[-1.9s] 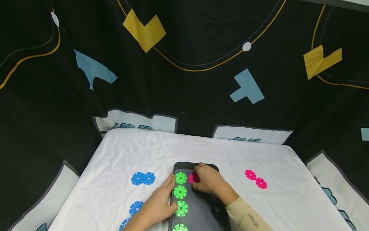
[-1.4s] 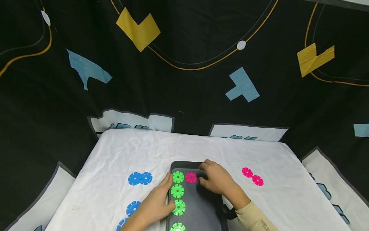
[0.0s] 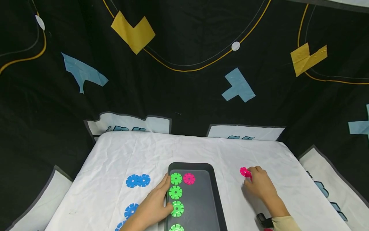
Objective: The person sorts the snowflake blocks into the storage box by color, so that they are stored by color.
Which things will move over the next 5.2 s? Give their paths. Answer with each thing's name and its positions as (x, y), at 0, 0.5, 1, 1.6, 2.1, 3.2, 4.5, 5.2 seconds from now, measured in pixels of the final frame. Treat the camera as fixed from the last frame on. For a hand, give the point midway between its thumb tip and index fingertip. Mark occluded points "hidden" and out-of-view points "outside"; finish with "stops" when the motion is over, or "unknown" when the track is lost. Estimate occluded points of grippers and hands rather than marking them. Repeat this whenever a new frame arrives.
pink snowflake block: (255, 180) (255, 180) (252, 182) (252, 184) (248, 185) (230, 177) (199, 182) (190, 192)
right hand: (243, 174) (249, 180) (247, 183) (248, 186) (242, 188) (224, 177) (194, 181) (187, 194)

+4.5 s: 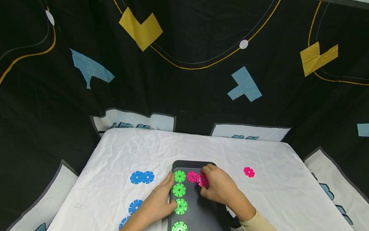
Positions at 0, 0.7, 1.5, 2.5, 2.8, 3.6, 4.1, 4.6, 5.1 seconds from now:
pink snowflake block: (203, 180) (194, 191) (192, 187) stops
pink snowflake block: outside outside outside outside outside outside outside outside (263, 225)
right hand: (198, 179) (191, 192) (189, 187) (221, 184) (233, 189) (257, 211) unknown

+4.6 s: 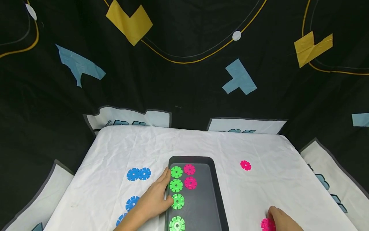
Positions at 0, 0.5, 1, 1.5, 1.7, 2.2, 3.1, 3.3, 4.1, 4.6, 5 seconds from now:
pink snowflake block: (268, 225) (259, 218) (243, 196) (218, 186) (208, 186) (193, 198) (190, 199) stops
right hand: (257, 227) (252, 219) (236, 197) (213, 186) (204, 187) (191, 196) (189, 197) (195, 192) (213, 179) (226, 173) (239, 168)

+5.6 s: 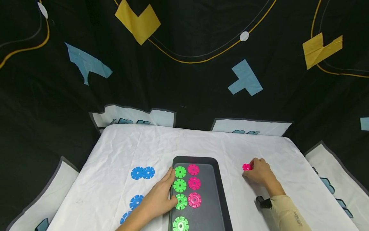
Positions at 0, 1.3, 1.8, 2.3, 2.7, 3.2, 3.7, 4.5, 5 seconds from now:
pink snowflake block: (247, 167) (246, 172) (242, 175) (233, 174) (226, 178) (218, 186) (208, 198) (196, 221) (197, 221)
right hand: (243, 169) (241, 174) (237, 176) (228, 175) (223, 178) (214, 185) (204, 198) (191, 219) (199, 202)

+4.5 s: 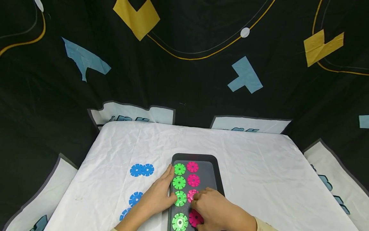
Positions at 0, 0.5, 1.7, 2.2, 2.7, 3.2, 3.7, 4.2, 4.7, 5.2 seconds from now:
blue snowflake block: (136, 199) (136, 199) (136, 199) (136, 199) (136, 199) (136, 199) (136, 199) (137, 200) (138, 201) (148, 194)
left hand: (169, 178) (170, 178) (170, 178) (161, 173) (162, 186) (139, 180) (134, 195) (137, 199) (137, 200) (147, 193)
right hand: (190, 216) (199, 200) (218, 187) (218, 187) (216, 183) stops

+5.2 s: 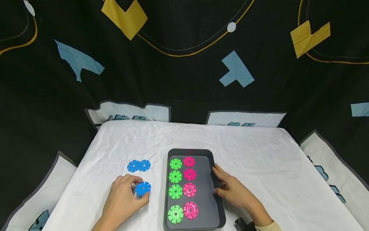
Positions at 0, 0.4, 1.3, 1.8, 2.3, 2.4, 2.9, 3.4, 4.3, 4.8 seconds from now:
blue snowflake block: (143, 188) (160, 180) (198, 160) (201, 163) stops
left hand: (142, 187) (158, 179) (195, 160) (198, 162) (199, 162) (199, 162) (196, 152) (162, 148) (132, 164) (133, 166)

